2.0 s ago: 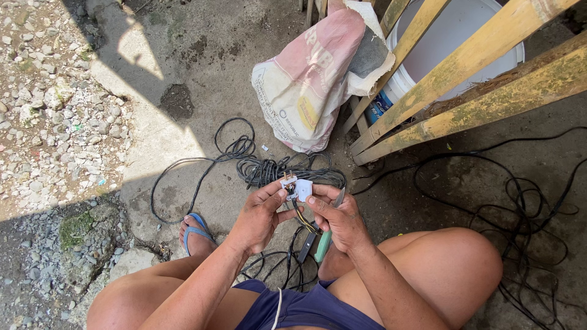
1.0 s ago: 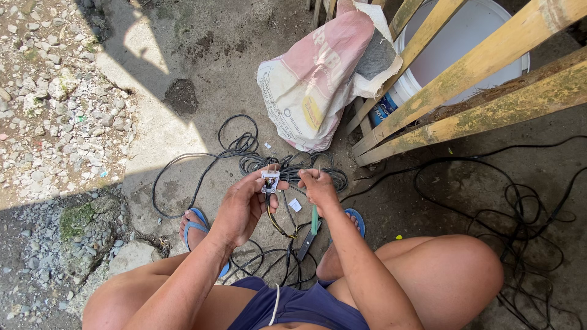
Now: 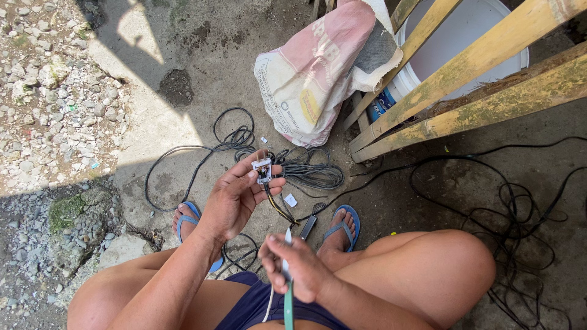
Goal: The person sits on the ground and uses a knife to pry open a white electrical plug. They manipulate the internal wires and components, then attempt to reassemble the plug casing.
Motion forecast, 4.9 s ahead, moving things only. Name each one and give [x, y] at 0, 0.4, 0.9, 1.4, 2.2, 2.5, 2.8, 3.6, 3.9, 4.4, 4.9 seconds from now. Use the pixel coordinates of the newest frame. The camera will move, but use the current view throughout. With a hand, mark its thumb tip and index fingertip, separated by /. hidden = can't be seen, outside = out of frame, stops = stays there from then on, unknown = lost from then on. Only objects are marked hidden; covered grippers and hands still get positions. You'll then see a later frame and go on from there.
knife with green handle: [288, 280] [278, 256] [303, 232] [307, 231] [300, 234] [299, 230] [301, 230] [293, 231] [290, 231] [291, 225] [297, 218]
left hand: [253, 171]/[265, 151] [245, 169]/[257, 150] [258, 175]/[274, 158] [263, 176]/[278, 163] [268, 183]/[281, 170] [265, 181]/[278, 168] [263, 181]/[276, 168] [260, 178]/[275, 171] [260, 178]/[274, 170] [250, 174]/[269, 170] [251, 175]/[268, 170]
right hand: [273, 237]/[267, 254] [276, 255]/[263, 232] [293, 218]/[285, 189] [300, 217]/[290, 190] [295, 218]/[288, 193] [287, 218]/[285, 188] [286, 217]/[284, 188] [287, 210]/[279, 190] [283, 208]/[277, 189] [276, 206]/[273, 185] [285, 207]/[274, 184]

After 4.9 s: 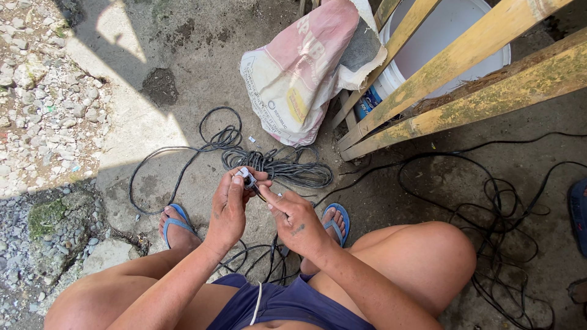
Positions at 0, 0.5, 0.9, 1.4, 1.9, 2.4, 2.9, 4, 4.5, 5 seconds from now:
white electrical plug body with attached cord: [246, 178] [262, 188] [251, 182] [253, 183] [254, 183] [257, 185] [262, 189] [258, 182] [255, 181] [252, 182]
knife with green handle: [284, 220] [320, 201] [282, 242] [281, 239] [281, 239] [280, 242] [324, 192] [282, 237] [303, 210] [287, 233]
left hand: [237, 177]/[254, 171] [253, 183]/[269, 177] [237, 180]/[254, 171] [239, 182]/[255, 172] [242, 184]/[257, 171] [249, 188]/[264, 173] [260, 191]/[273, 183] [245, 180]/[259, 171] [252, 181]/[265, 176] [243, 179]/[260, 176]
right hand: [272, 209]/[260, 185] [297, 212]/[280, 193] [278, 213]/[263, 197] [280, 210]/[267, 192] [282, 209]/[267, 191] [280, 212]/[268, 194] [303, 208]/[279, 192] [275, 209]/[268, 192] [286, 208]/[270, 190] [278, 211]/[268, 193]

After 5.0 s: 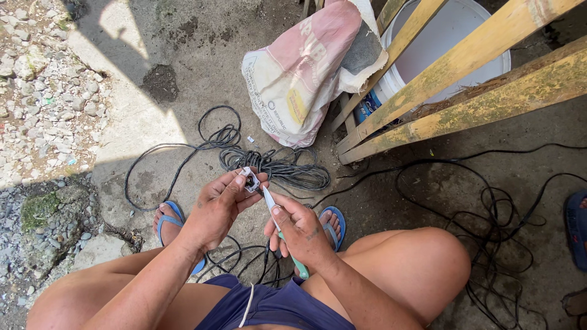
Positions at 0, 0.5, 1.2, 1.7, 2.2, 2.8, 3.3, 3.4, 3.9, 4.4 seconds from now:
white electrical plug body with attached cord: [249, 180] [251, 181] [255, 188] [250, 188] [264, 193] [271, 197] [264, 197] stops
knife with green handle: [283, 231] [282, 229] [279, 238] [303, 212] [300, 212] [301, 214] [302, 214] [309, 217] [301, 210] [304, 210]
left hand: [240, 176]/[258, 173] [242, 178]/[258, 172] [258, 197]/[266, 181] [250, 191]/[261, 184] [266, 202]/[273, 191] [270, 199]/[278, 191] [262, 189]/[270, 192] [261, 188]/[270, 190] [264, 192]/[272, 191] [266, 191]/[271, 187]
right hand: [274, 209]/[265, 191] [270, 211]/[265, 189] [273, 210]/[266, 197] [288, 213]/[267, 196] [275, 199]/[274, 202] [279, 206]/[285, 203] [281, 213]/[281, 199] [283, 206]/[280, 201] [277, 206]/[278, 202] [277, 201]/[279, 201]

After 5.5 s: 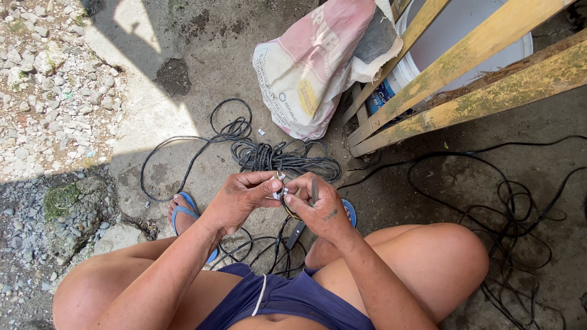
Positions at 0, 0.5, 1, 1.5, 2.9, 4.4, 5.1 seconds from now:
white electrical plug body with attached cord: [277, 186] [272, 182] [254, 173] [265, 171] [273, 180] [266, 184] [268, 186]
knife with green handle: [316, 200] [316, 200] [314, 208] [313, 215] [299, 238] [298, 216] [305, 236]
left hand: [276, 182]/[284, 180] [269, 174]/[279, 175] [251, 162]/[263, 176] [257, 169]/[274, 165] [267, 183]/[276, 164] [265, 173]/[273, 181] [262, 177]/[272, 177]
right hand: [289, 198]/[291, 190] [289, 197]/[292, 194] [293, 200]/[296, 201] [300, 194]/[294, 173] [287, 202]/[272, 205] [281, 215]/[272, 202] [289, 199]/[284, 200]

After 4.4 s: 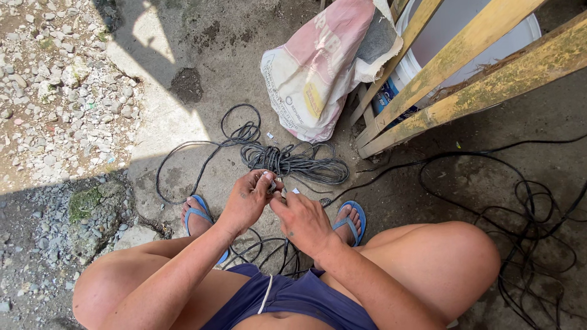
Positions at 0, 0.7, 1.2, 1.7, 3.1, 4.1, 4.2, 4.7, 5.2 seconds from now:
white electrical plug body with attached cord: [271, 184] [273, 186] [274, 187] [275, 188] [275, 194] [278, 195] stops
knife with green handle: [303, 215] [309, 235] [296, 239] [293, 241] [310, 216] [325, 220] [326, 220] [308, 247] [302, 247]
left hand: [270, 174]/[278, 181] [266, 177]/[277, 178] [268, 182]/[278, 179] [271, 187]/[280, 182] [268, 184]/[277, 185] [278, 191]/[285, 190] [279, 192]/[287, 192] [273, 187]/[282, 188] [273, 189]/[283, 189]
right hand: [286, 214]/[277, 202] [293, 198]/[289, 199] [283, 204]/[277, 204] [282, 205]/[277, 206] [289, 209]/[287, 208] [295, 220]/[289, 210] [295, 220]/[292, 212] [290, 212]/[288, 216] [285, 212]/[282, 215]

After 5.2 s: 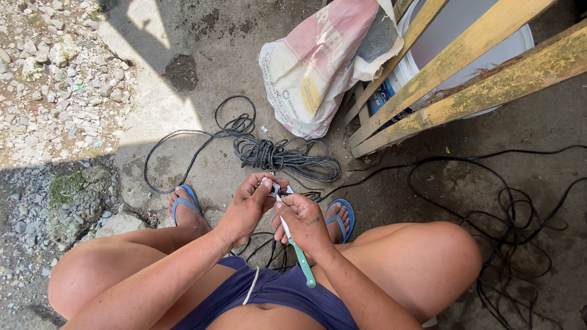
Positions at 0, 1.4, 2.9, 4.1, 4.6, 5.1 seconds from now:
white electrical plug body with attached cord: [272, 189] [292, 172] [273, 183] [281, 186] [279, 183] [286, 186]
knife with green handle: [293, 240] hidden [323, 211] [304, 204] [309, 225] [310, 224]
left hand: [267, 181]/[276, 181] [288, 163]/[295, 162] [277, 182]/[285, 177] [277, 182]/[285, 177] [274, 184]/[282, 172] [282, 200]/[289, 177]

